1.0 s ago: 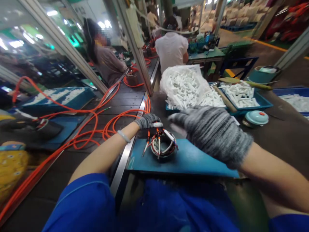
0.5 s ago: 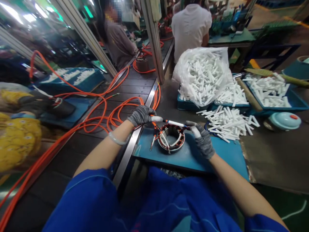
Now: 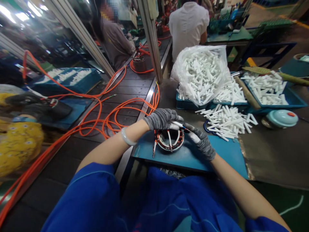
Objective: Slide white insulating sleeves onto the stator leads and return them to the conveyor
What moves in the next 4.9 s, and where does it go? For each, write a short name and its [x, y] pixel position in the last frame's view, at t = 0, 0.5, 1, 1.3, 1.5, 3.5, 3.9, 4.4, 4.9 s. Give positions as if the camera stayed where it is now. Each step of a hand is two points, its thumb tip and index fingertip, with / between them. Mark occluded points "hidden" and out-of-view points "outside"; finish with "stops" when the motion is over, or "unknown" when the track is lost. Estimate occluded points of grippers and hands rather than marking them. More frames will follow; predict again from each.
white insulating sleeve: [178, 124] [167, 123] [166, 122] [168, 124] hidden [179, 132] [179, 133] [167, 129] [170, 127]
left hand: [177, 128]/[180, 122] [171, 122]/[168, 117] [167, 123]/[165, 122] [169, 124]/[167, 123] [171, 125]/[169, 126] [176, 131]/[169, 130] [177, 134]/[171, 130] [159, 127]/[157, 125] [161, 129]/[150, 128]
right hand: [188, 134]/[184, 125] [175, 127]/[173, 128] [169, 124]/[171, 129] [173, 126]/[177, 129] [174, 120]/[179, 131] [178, 129]/[175, 129] [178, 129]/[175, 129] [170, 133]/[167, 122] [161, 132]/[166, 135]

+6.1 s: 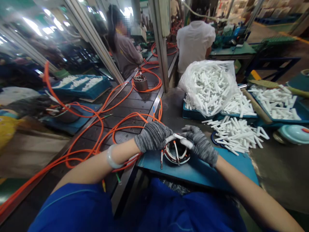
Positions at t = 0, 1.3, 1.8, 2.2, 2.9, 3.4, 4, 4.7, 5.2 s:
motor stator with orange cable: [177, 151] [177, 152] [176, 152] [179, 150] [180, 148] [188, 140] [186, 139] stops
white insulating sleeve: [179, 137] [178, 138] [177, 130] [176, 125] stops
white insulating sleeve: hidden hidden hidden hidden hidden [218, 142] [207, 143] [202, 144] [199, 144]
left hand: [175, 136]/[168, 136] [173, 140]/[169, 138] [173, 145]/[168, 140] [157, 143]/[168, 136] [172, 153]/[179, 144] [188, 151]/[193, 131] [181, 139]/[183, 136] [180, 140]/[184, 137] [183, 148]/[184, 145]
right hand: [179, 140]/[176, 135] [175, 141]/[174, 139] [175, 145]/[175, 144] [198, 136]/[196, 127] [222, 131]/[223, 128] [216, 143]/[214, 138] [206, 146]/[202, 141] [191, 145]/[187, 135] [223, 139]/[223, 136]

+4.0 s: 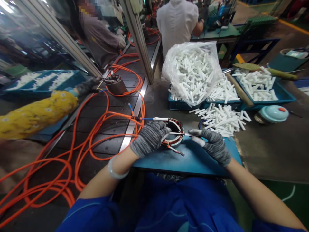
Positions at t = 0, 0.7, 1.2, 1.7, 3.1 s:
white insulating sleeve: [193, 135] [188, 136] [185, 136] stops
left hand: [168, 133]/[170, 130] [166, 135]/[170, 131] [169, 143]/[170, 139] [171, 146]/[172, 141] [171, 150]/[174, 134]
right hand: [192, 138]/[189, 133] [177, 139]/[173, 128] [210, 127]/[210, 124] [209, 128]/[205, 123] [194, 147]/[186, 152]

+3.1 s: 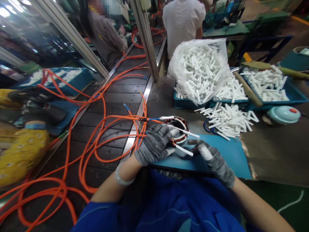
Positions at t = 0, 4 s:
motor stator with orange cable: [175, 131] [102, 110]
left hand: [176, 147]/[180, 131] [186, 167]/[182, 158]

